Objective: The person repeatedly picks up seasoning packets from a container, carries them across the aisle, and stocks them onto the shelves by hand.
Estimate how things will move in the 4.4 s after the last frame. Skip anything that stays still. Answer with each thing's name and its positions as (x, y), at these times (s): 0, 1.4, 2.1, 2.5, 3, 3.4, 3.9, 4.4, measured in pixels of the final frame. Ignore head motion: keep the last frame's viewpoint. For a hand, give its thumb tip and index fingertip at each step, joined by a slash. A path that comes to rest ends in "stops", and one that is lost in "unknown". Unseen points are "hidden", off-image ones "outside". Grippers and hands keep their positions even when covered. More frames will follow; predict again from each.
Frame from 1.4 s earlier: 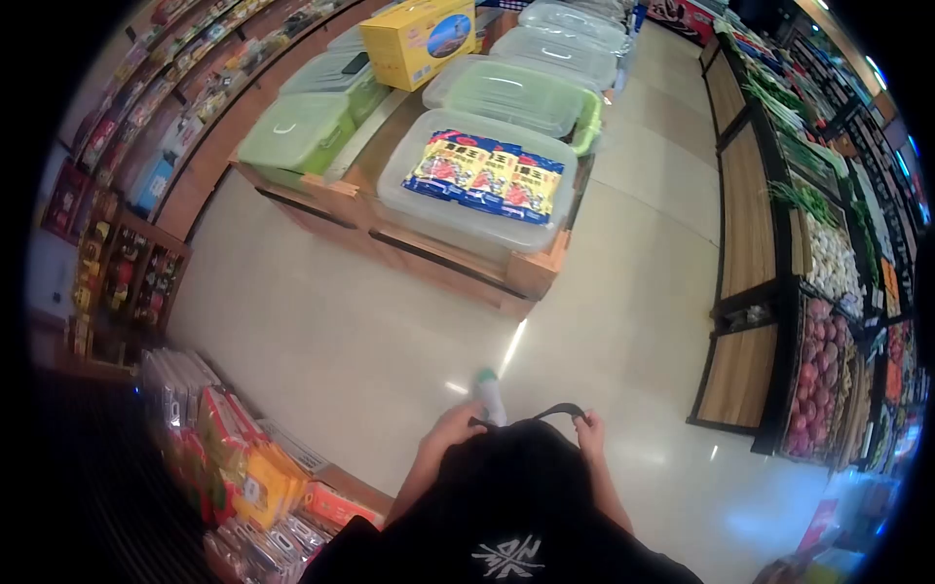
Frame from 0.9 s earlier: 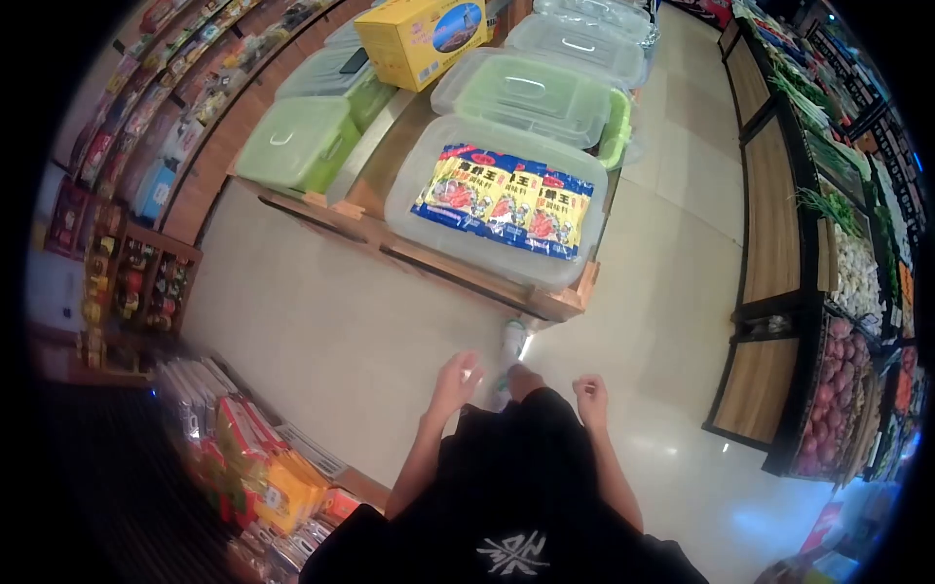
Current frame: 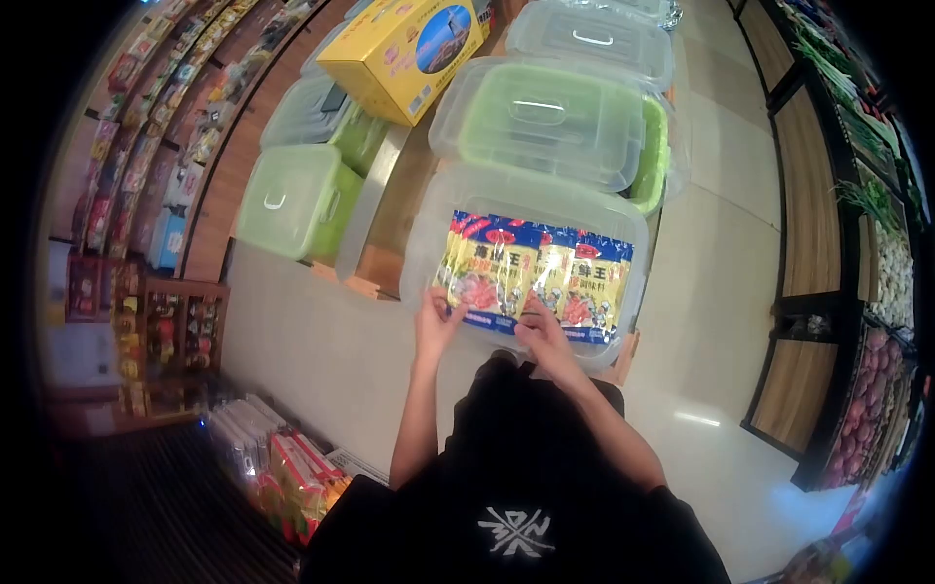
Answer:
blue and yellow seasoning packet: (486, 273) (486, 460) (528, 564) outside outside outside outside outside
left hand: (467, 306)/(448, 295) (455, 458)/(460, 455) (516, 579)/(518, 574) outside outside outside outside outside
right hand: (517, 329)/(530, 302) (461, 478)/(474, 463) (513, 583)/(524, 576) outside outside outside outside outside

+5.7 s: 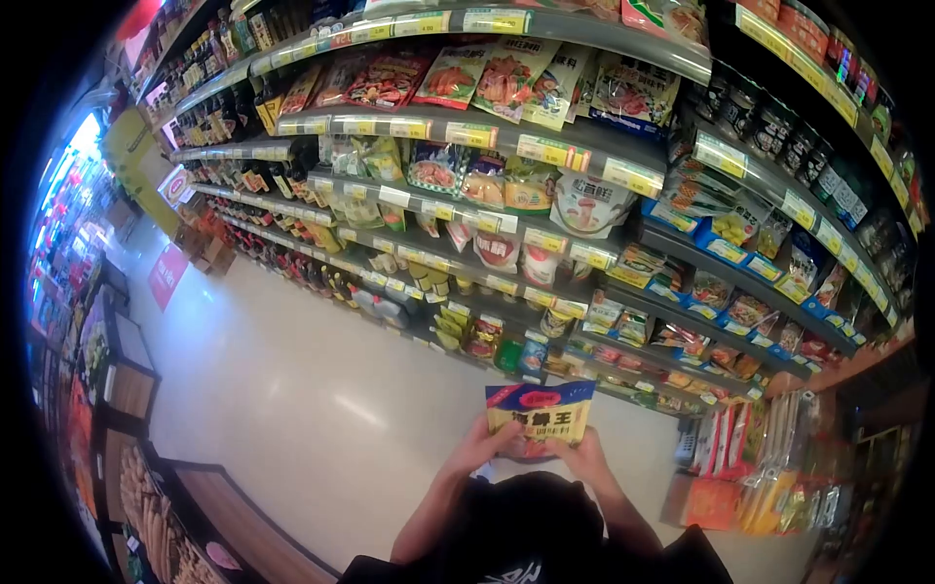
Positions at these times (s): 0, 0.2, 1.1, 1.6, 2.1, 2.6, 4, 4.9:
blue and yellow seasoning packet: (538, 418) (533, 385) (624, 101) (623, 99) (629, 105) (631, 105) (631, 105) hidden
left hand: (515, 422)/(522, 419) (508, 388)/(517, 371) (613, 124)/(610, 99) (630, 135)/(626, 109) (633, 136)/(632, 114) (500, 359)/(506, 343) (529, 456)/(514, 447) outside
right hand: (548, 441)/(544, 430) (549, 392)/(545, 383) (652, 73)/(667, 77) (644, 78)/(671, 69) (622, 64)/(642, 56) (556, 332)/(562, 330) (541, 431)/(533, 431) (577, 567)/(575, 564)

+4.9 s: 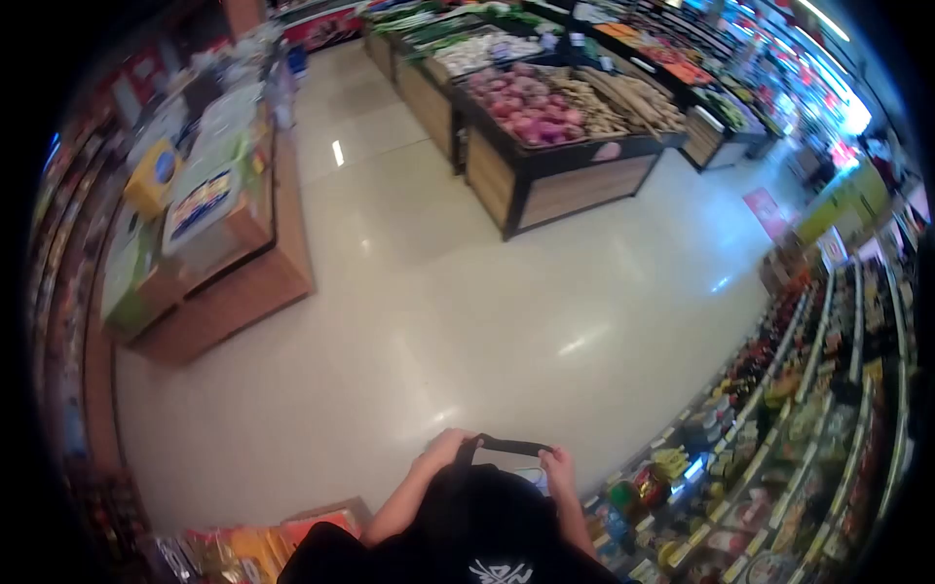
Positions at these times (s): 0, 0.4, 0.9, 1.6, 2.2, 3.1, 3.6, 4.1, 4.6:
blue and yellow seasoning packet: hidden (198, 203) (198, 203) (198, 203) (198, 203) (198, 203) (198, 203) (200, 209) (203, 229)
left hand: (483, 441)/(476, 443) (362, 449)/(363, 429) (366, 395)/(368, 386) (326, 301)/(328, 303) (299, 284)/(301, 284) (225, 261)/(222, 260) (186, 209)/(181, 211) (189, 214)/(187, 220) (193, 231)/(202, 236)
right hand: (540, 451)/(543, 452) (435, 441)/(447, 448) (372, 382)/(383, 396) (339, 308)/(346, 304) (299, 270)/(306, 266) (249, 256)/(256, 257) (200, 203)/(206, 200) (198, 197)/(207, 197) (194, 219)/(197, 221)

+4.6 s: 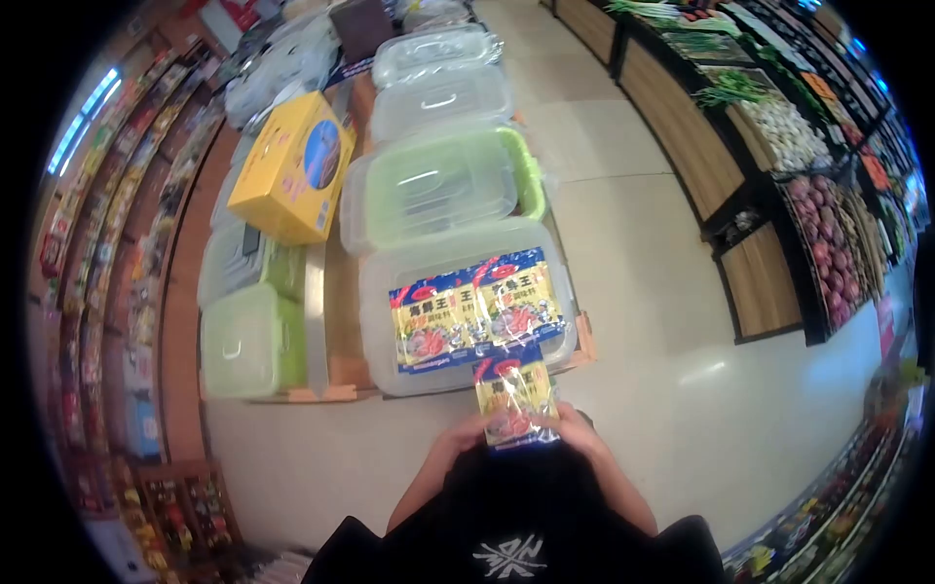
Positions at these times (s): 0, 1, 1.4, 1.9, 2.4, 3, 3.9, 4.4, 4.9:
blue and yellow seasoning packet: (516, 397) (606, 507) (671, 542) (706, 578) (737, 582) outside outside outside hidden
left hand: (503, 412)/(512, 408) (603, 505)/(601, 503) (664, 548)/(665, 541) (710, 583)/(712, 577) (744, 583)/(744, 581) (767, 583)/(767, 583) outside outside unknown
right hand: (535, 420)/(529, 409) (614, 528)/(610, 519) (675, 565)/(672, 556) outside outside outside outside outside unknown

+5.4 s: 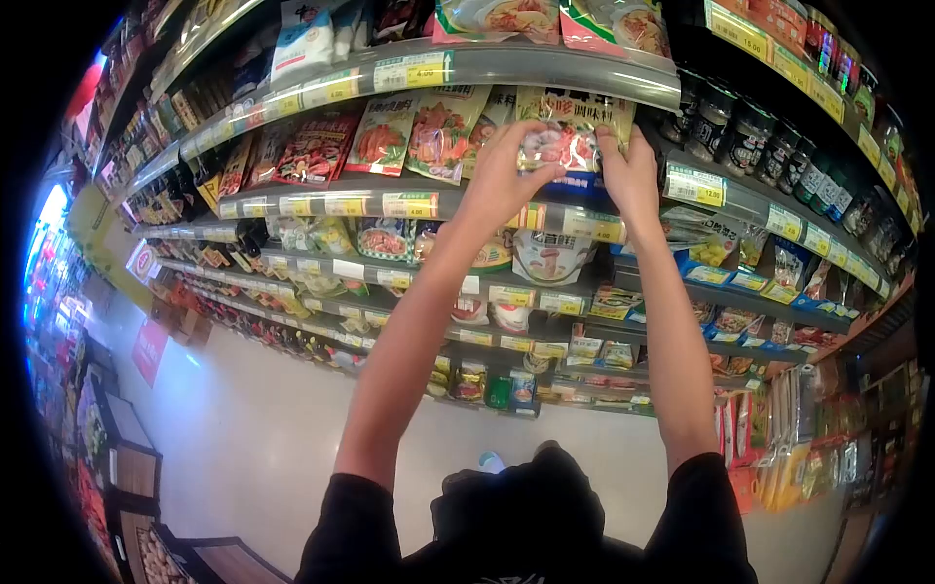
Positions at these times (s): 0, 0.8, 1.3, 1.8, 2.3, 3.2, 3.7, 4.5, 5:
left hand: (561, 172)/(540, 125) (576, 170)/(561, 139) (547, 236)/(542, 232) (566, 477)/(556, 474) (589, 482)/(581, 476) (625, 560)/(615, 555) outside outside outside
right hand: (601, 128)/(609, 124) (572, 119)/(593, 97) (566, 374)/(568, 355) (583, 427)/(578, 419) (588, 455)/(578, 446) (620, 542)/(610, 544) outside outside outside

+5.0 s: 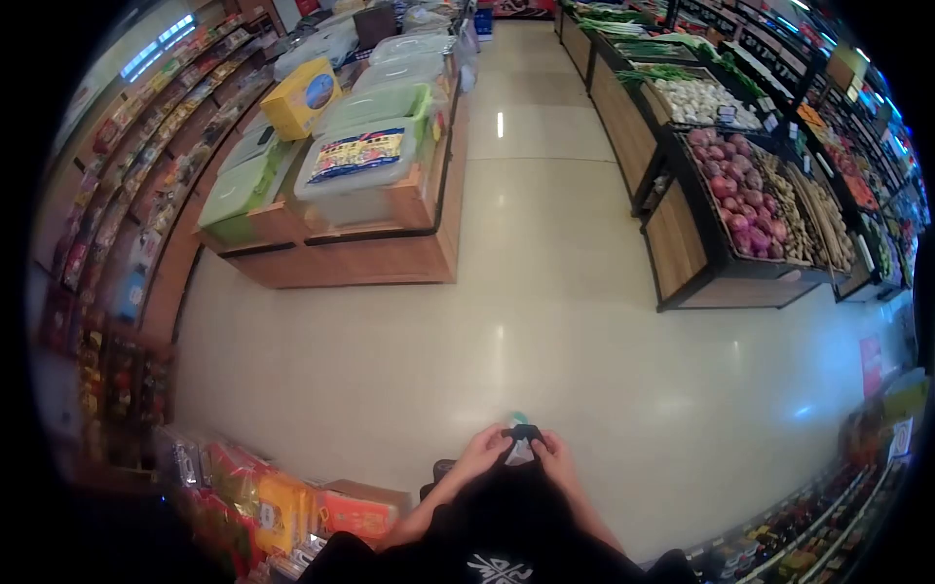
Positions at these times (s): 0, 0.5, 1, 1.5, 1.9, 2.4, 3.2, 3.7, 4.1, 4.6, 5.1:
blue and yellow seasoning packet: (381, 146) (381, 146) (381, 146) (381, 146) (381, 146) (381, 146) (375, 156) (367, 196) (375, 212) (402, 259) (449, 359)
left hand: (511, 439)/(513, 434) (466, 388)/(469, 384) (414, 317)/(417, 309) (390, 279)/(393, 273) (380, 216)/(381, 213) (364, 159)/(354, 164) (355, 173)/(355, 176) (355, 201)/(362, 208) (364, 208)/(370, 213) (402, 238)/(405, 252) (442, 334)/(452, 343)
right hand: (534, 443)/(531, 438) (484, 385)/(476, 378) (429, 304)/(427, 304) (404, 273)/(405, 277) (415, 219)/(420, 221) (390, 156)/(396, 153) (379, 166)/(387, 167) (357, 205)/(360, 206) (361, 218)/(367, 221) (383, 267)/(402, 265) (443, 365)/(461, 365)

